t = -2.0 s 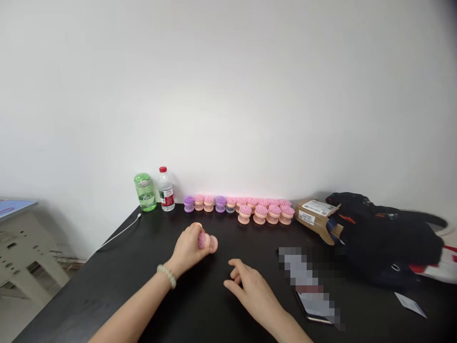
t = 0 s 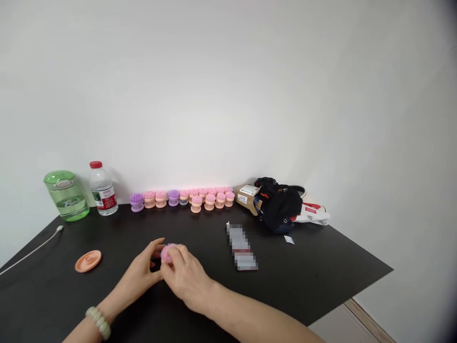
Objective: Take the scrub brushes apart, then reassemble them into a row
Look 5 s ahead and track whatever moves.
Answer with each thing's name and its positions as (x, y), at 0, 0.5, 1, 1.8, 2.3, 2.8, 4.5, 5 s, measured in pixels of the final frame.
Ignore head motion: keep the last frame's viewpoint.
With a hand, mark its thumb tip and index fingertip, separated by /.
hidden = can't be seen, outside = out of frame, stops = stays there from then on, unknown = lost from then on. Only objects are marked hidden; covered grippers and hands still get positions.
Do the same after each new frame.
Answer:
pink scrub brush (bristle head): (169, 253) (165, 230) (185, 204) (190, 202) stops
pink scrub brush (bristle head): (230, 196) (230, 196) (230, 196) (230, 196) (230, 195) (234, 196) (185, 262) (187, 273)
peach round brush cap: (228, 203) (228, 203) (228, 203) (228, 203) (227, 203) (230, 204) (162, 274) (163, 275)
peach round brush cap: (207, 212) (196, 212) (185, 212) (189, 210) stops
left hand: (165, 267)/(166, 242) (172, 236)/(168, 226) (190, 203)/(185, 201) (174, 267)/(179, 252) unknown
right hand: (166, 268)/(163, 268) (231, 241)/(226, 235) (247, 236)/(245, 229) (246, 227)/(246, 222) (228, 195)/(231, 192) (227, 198)/(230, 194) (177, 272)/(175, 255) (167, 299)/(171, 259)

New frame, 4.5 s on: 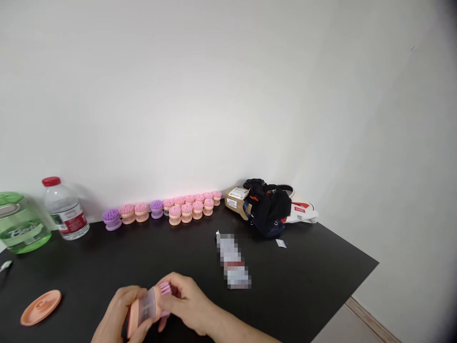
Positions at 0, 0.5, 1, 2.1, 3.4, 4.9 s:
pink scrub brush (bristle head): (163, 297) (167, 309) (173, 282) (168, 286) (30, 309) (5, 340)
pink scrub brush (bristle head): (208, 204) (208, 204) (208, 204) (208, 204) (208, 204) (158, 264)
peach round brush cap: (134, 317) (138, 316) hidden (179, 271) (47, 334) (56, 317)
peach round brush cap: (208, 212) (208, 212) (208, 212) (208, 212) (208, 212) (147, 288)
clear plastic brush ring: (147, 307) (151, 311) hidden (123, 303) outside outside
right hand: (151, 316)/(153, 286) outside/(147, 294) (162, 306)/(163, 267) (180, 278)/(179, 263) outside/(45, 290) (149, 281)/(148, 257)

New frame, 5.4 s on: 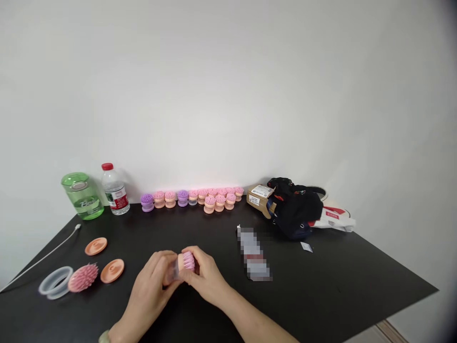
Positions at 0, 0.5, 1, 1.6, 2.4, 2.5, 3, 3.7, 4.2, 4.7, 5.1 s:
pink scrub brush (bristle head): (186, 262) (184, 269) (187, 267) (187, 267) (187, 267) (189, 265) (188, 277) (189, 261) (187, 270) stops
peach round brush cap: (169, 276) (161, 278) (163, 280) (163, 279) (163, 279) (164, 279) (155, 287) (172, 267) (182, 274) (198, 254) (201, 255)
clear plastic brush ring: (175, 270) (170, 272) (173, 272) (173, 272) (173, 271) (174, 272) (169, 284) (163, 262) (172, 271) (162, 264) (158, 272)
left hand: (181, 275)/(178, 264) (180, 287)/(177, 272) (182, 284)/(178, 270) (181, 283)/(178, 269) (180, 284)/(177, 271) (181, 285)/(178, 272) (174, 295)/(170, 288) (167, 265)/(166, 246) (177, 270)/(169, 271) (162, 253)/(158, 263) (157, 281)/(172, 255)
right hand: (179, 276)/(179, 257) (174, 298)/(177, 252) (178, 288)/(179, 251) (175, 290)/(180, 257) (177, 291)/(181, 254) (176, 288)/(180, 259) (175, 301)/(179, 273) (180, 275)/(186, 245) (168, 294)/(175, 263) (197, 265)/(193, 248) (200, 267)/(202, 252)

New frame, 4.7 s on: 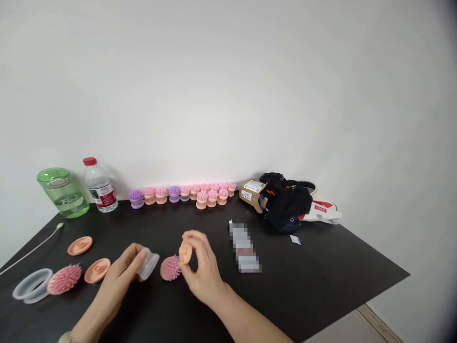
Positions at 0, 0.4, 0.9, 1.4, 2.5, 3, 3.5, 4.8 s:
pink scrub brush (bristle head): (202, 197) (202, 197) (202, 197) (202, 197) (194, 209) (170, 262) (168, 272) (172, 268)
pink scrub brush (bristle head): (170, 268) (170, 268) (147, 290) (81, 280) (81, 275) stops
peach round brush cap: (186, 252) (192, 252) (174, 277) (113, 274) (108, 264) stops
peach round brush cap: (201, 206) (201, 206) (201, 206) (201, 206) (194, 217) (149, 280) (147, 285) (151, 286)
clear plastic brush ring: (147, 264) (146, 271) hidden hidden (41, 298) stops
left hand: (148, 252)/(146, 262) (145, 280)/(161, 253) (149, 299)/(169, 279) (88, 283)/(107, 268) (158, 268)/(167, 242) (166, 276)/(160, 262) (166, 280)/(160, 271) (166, 280)/(160, 275)
right hand: (186, 262)/(181, 246) (190, 264)/(192, 249) (175, 291)/(164, 271) (108, 284)/(105, 277) (189, 212)/(190, 204) (160, 283)/(165, 249) (160, 297)/(156, 258) (161, 289)/(165, 259)

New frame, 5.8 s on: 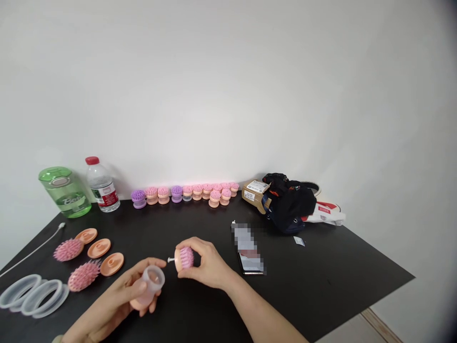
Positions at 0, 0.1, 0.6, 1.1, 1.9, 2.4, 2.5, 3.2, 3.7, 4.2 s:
pink scrub brush (bristle head): (184, 258) (185, 254) (175, 251) (175, 251) (175, 251) (175, 251) (175, 251) (131, 268) (114, 256) (114, 253)
peach round brush cap: (141, 296) (140, 287) (164, 271) (167, 280) (167, 280) (148, 300) (146, 300) (121, 300) (104, 281) (108, 276)
clear plastic brush ring: (152, 280) (147, 270) (152, 269) (157, 278) (135, 274) (99, 311) (98, 312) hidden hidden (78, 285)
left hand: (150, 277)/(162, 271) (142, 269)/(157, 257) (156, 274)/(157, 251) (166, 276)/(162, 274) (143, 262)/(136, 274) (99, 323)/(114, 289) (103, 328)/(116, 284) (89, 313)/(115, 278) (80, 294)/(104, 259) (146, 285)/(168, 256)
right hand: (175, 281)/(175, 253) (178, 272)/(178, 248) (158, 296)/(164, 255) (157, 301)/(166, 272) (174, 289)/(162, 275) (158, 306)/(147, 288) (160, 296)/(153, 273) (124, 321)/(109, 276) (110, 300)/(108, 249) (203, 200)/(205, 192)

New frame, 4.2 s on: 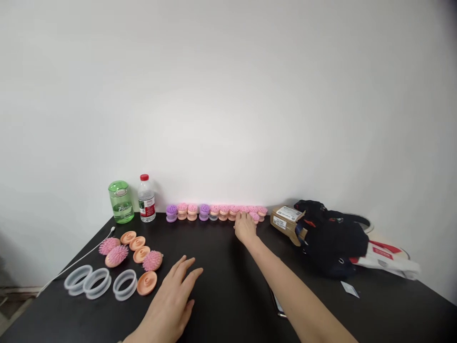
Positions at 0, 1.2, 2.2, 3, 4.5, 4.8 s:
pink scrub brush (bristle head): (243, 217) (212, 278) (210, 281) (210, 307) (168, 275) (168, 275)
peach round brush cap: hidden (189, 295) (182, 292) (175, 316) (208, 287) (186, 286)
clear plastic brush ring: hidden (203, 288) (197, 287) (193, 310) (158, 296) (140, 322)
left hand: (180, 298)/(202, 272) (206, 295)/(207, 277) (206, 296)/(201, 284) (197, 283)/(204, 309) (165, 309)/(163, 285) (138, 340)/(152, 307)
right hand: (231, 220)/(233, 212) (206, 287)/(211, 277) (205, 295)/(204, 269) (201, 332)/(202, 302) (205, 304)/(206, 280) (182, 304)/(182, 277)

